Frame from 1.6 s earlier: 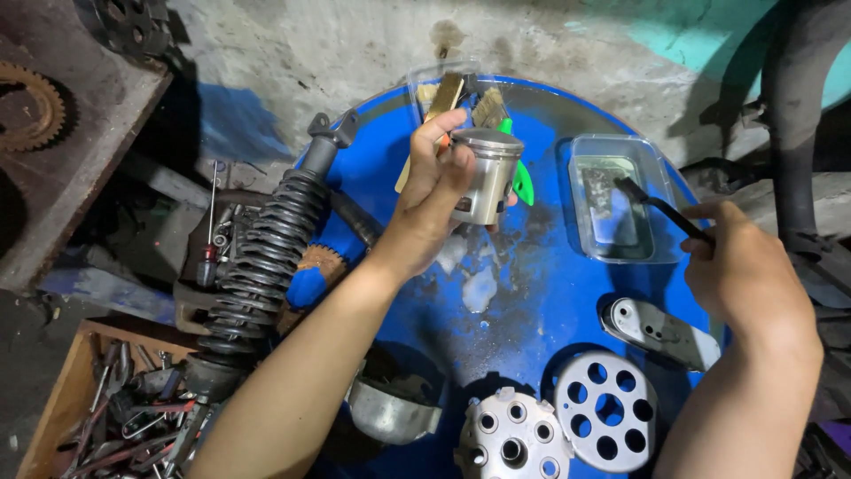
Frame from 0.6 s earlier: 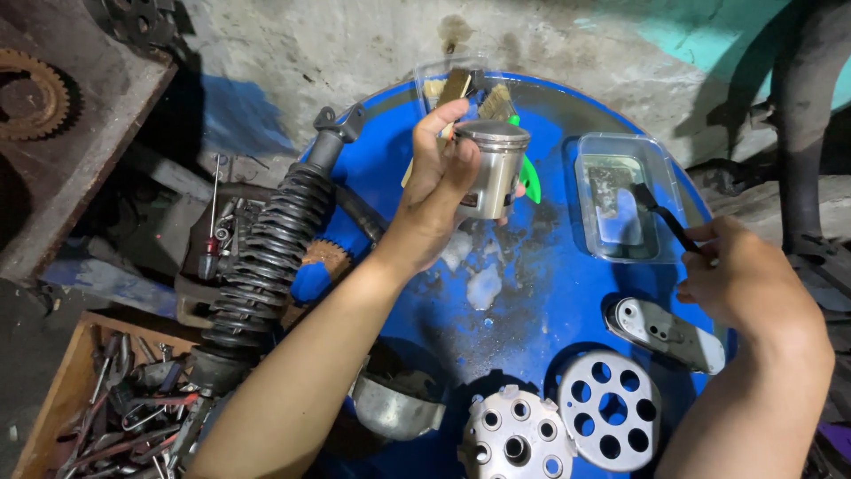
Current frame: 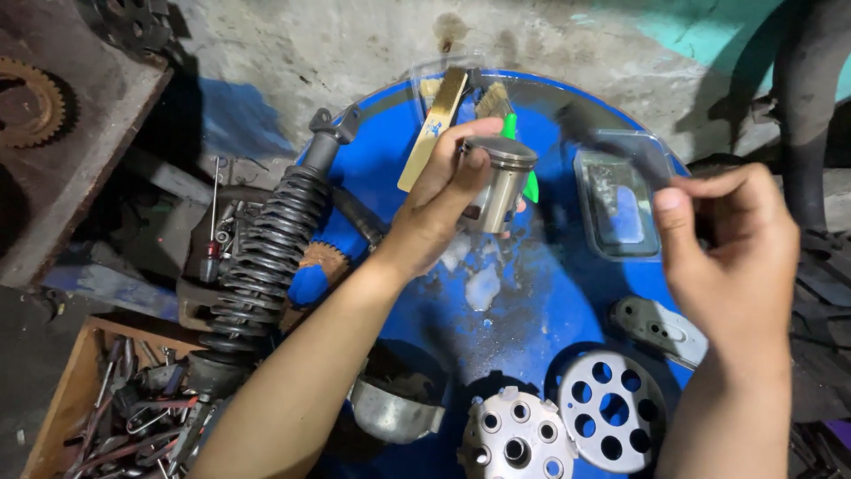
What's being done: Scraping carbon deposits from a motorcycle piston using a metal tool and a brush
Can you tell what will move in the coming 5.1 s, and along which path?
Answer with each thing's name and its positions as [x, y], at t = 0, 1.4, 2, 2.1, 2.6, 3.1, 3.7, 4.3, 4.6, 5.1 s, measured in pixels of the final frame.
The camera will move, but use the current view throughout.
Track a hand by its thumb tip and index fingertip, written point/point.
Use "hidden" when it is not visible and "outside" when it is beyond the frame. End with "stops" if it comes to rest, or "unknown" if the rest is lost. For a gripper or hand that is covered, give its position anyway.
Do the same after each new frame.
black-handled wire brush: [638, 162] [590, 198] [583, 203] [594, 197] [571, 208] [581, 203] [566, 217] [574, 218] [582, 216] [560, 226]
left hand: [479, 157]/[501, 125] [471, 150]/[508, 140] [469, 153]/[493, 149] [466, 151]/[483, 142] [475, 158]/[487, 143] [469, 155]/[484, 143] [464, 153]/[492, 151] [460, 167]/[484, 151] [456, 155]/[475, 158] [469, 161]/[480, 161]
right hand: [668, 193]/[687, 198] [624, 208]/[650, 228] [616, 211]/[650, 235] [630, 205]/[656, 226] [606, 213]/[637, 233] [622, 205]/[645, 217] [600, 218]/[644, 230] [606, 214]/[648, 227] [615, 210]/[652, 225] [596, 226]/[632, 236]

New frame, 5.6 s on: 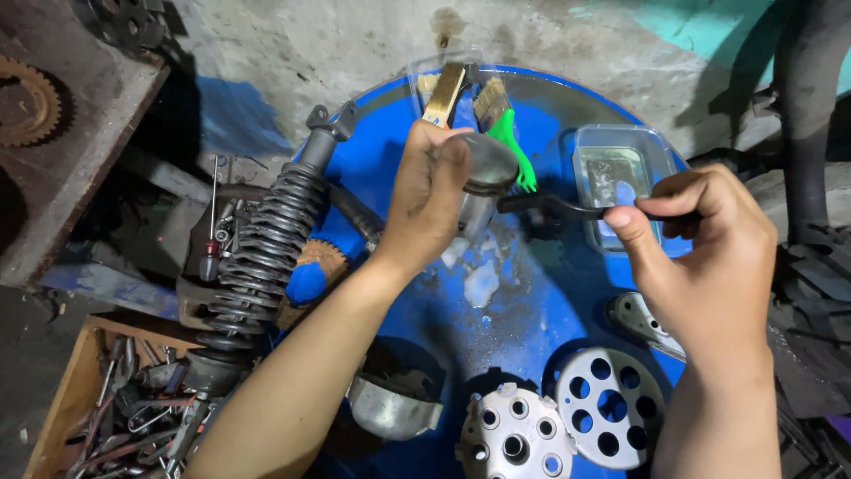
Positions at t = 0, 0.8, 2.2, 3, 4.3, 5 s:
black-handled wire brush: [580, 212] [595, 202] [557, 227] [587, 214] [570, 218] [560, 221]
left hand: [458, 148]/[461, 152] [455, 145]/[456, 163] [457, 150]/[484, 149] [449, 146]/[470, 151] [452, 142]/[479, 152] [452, 146]/[484, 146]
right hand: [612, 207]/[654, 221] [627, 198]/[671, 216] [589, 226]/[628, 229] [618, 211]/[657, 219] [602, 217]/[643, 222] [595, 219]/[630, 226]

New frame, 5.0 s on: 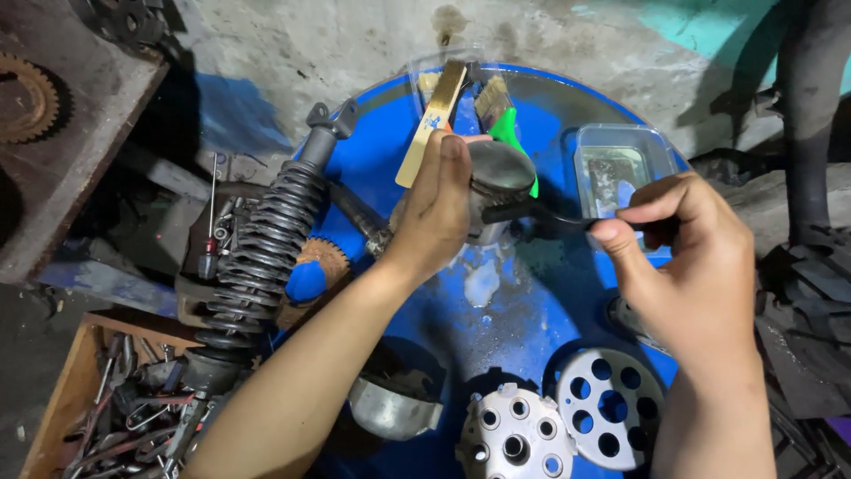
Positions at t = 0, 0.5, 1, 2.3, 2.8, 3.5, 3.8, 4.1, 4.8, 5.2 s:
black-handled wire brush: [562, 221] [591, 207] [587, 215] [600, 205] [572, 219] [591, 209] [595, 206] [599, 205] [585, 213] [599, 208]
left hand: [454, 145]/[486, 145] [434, 137]/[485, 142] [436, 138]/[494, 143] [428, 136]/[487, 143] [437, 140]/[494, 149] [435, 138]/[489, 142] [431, 137]/[488, 141] [434, 137]/[485, 142] stops
right hand: [598, 219]/[633, 227] [621, 208]/[659, 216] [617, 216]/[651, 223] [632, 202]/[667, 214] [602, 217]/[639, 224] [619, 210]/[655, 221] [627, 204]/[661, 217] [631, 202]/[666, 215] [617, 215]/[653, 221] [628, 207]/[665, 216]

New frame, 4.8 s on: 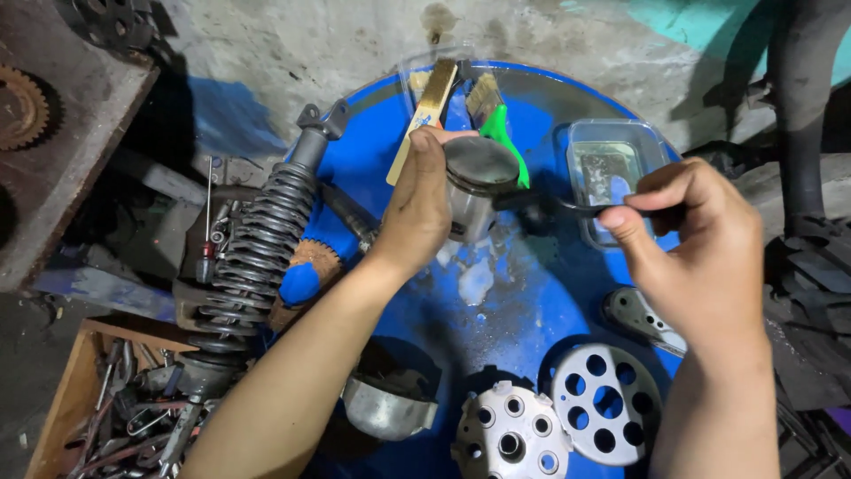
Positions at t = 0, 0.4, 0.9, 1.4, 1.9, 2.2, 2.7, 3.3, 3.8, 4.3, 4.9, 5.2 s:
black-handled wire brush: [574, 209] [588, 204] [570, 211] [545, 223] [577, 199] [556, 212] [574, 204] [580, 194] [573, 194] [582, 189] [580, 187] [558, 210]
left hand: [420, 137]/[480, 143] [423, 136]/[481, 142] [426, 138]/[482, 143] [429, 141]/[483, 148] [418, 135]/[475, 139] [427, 141]/[483, 143] [419, 132]/[482, 142] [450, 152]/[485, 125] [438, 132]/[501, 122] [428, 147]/[465, 135] [463, 144]/[493, 133] [462, 147]/[496, 129]
right hand: [605, 210]/[642, 216] [616, 202]/[654, 210] [598, 212]/[636, 219] [577, 223]/[615, 228] [614, 195]/[647, 209] [591, 212]/[627, 223] [608, 204]/[651, 216] [613, 193]/[647, 209] [607, 193]/[638, 206] [622, 189]/[651, 205] [622, 188]/[650, 204] [592, 212]/[626, 221]

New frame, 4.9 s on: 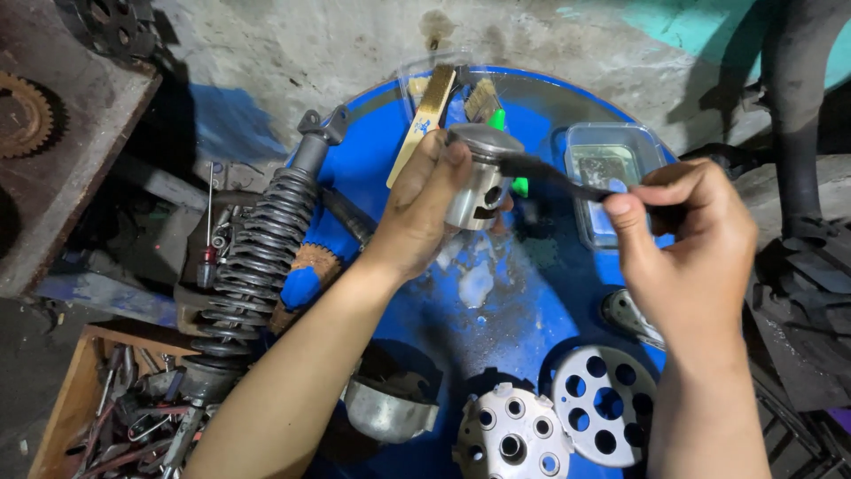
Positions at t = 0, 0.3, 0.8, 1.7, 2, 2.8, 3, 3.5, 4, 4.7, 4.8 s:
silver metal piston: [479, 176] [484, 181] [480, 176] [478, 171] [476, 167] [478, 171] [484, 179] [476, 172] [478, 178] [442, 149] [422, 139]
black-handled wire brush: [577, 189] [556, 212] [584, 188] [588, 181] [574, 190] [579, 190] [560, 201] [578, 193] [565, 200] [599, 165] [605, 143]
left hand: [461, 147]/[491, 136] [461, 150]/[494, 132] [452, 141]/[506, 149] [453, 148]/[469, 134] [450, 145]/[463, 117] [445, 143]/[465, 133] [462, 153]/[487, 141] [452, 143]/[469, 132] [453, 146]/[465, 134] [398, 115]/[463, 126] [371, 107]/[442, 118]
right hand: [619, 190]/[646, 205] [589, 214]/[622, 222] [625, 189]/[656, 203] [621, 188]/[652, 203] [613, 192]/[641, 204] [618, 194]/[646, 205] [600, 208]/[625, 217] [610, 200]/[637, 212] [597, 208]/[628, 221] [642, 179]/[664, 192] [657, 177]/[672, 173]

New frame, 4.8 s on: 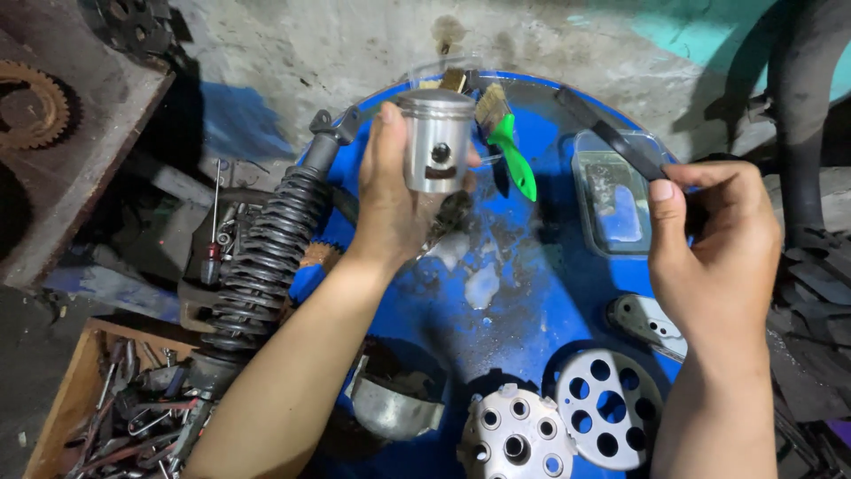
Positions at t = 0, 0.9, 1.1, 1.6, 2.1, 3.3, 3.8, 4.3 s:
silver metal piston: [436, 140] [417, 143] [417, 142] [418, 134] [424, 135] [479, 216] [477, 217] [493, 238]
black-handled wire brush: [622, 146] hidden hidden hidden [462, 178] stops
green-handled paintbrush: [507, 141] [507, 141] [507, 141] [483, 131] [493, 138] [734, 239] [723, 233] [749, 218]
left hand: [388, 108]/[455, 120] [368, 109]/[395, 123] [367, 110]/[394, 122] [369, 102]/[397, 117] [377, 107]/[403, 116] [459, 188]/[469, 177] [454, 187]/[478, 177] [520, 287]/[525, 207]
right hand: [665, 182]/[680, 178] [481, 149]/[477, 147] [486, 158]/[483, 144] [484, 171]/[484, 157] [509, 160]/[525, 140] [784, 196]/[790, 196] [735, 201]/[768, 195] [819, 189]/[850, 198]

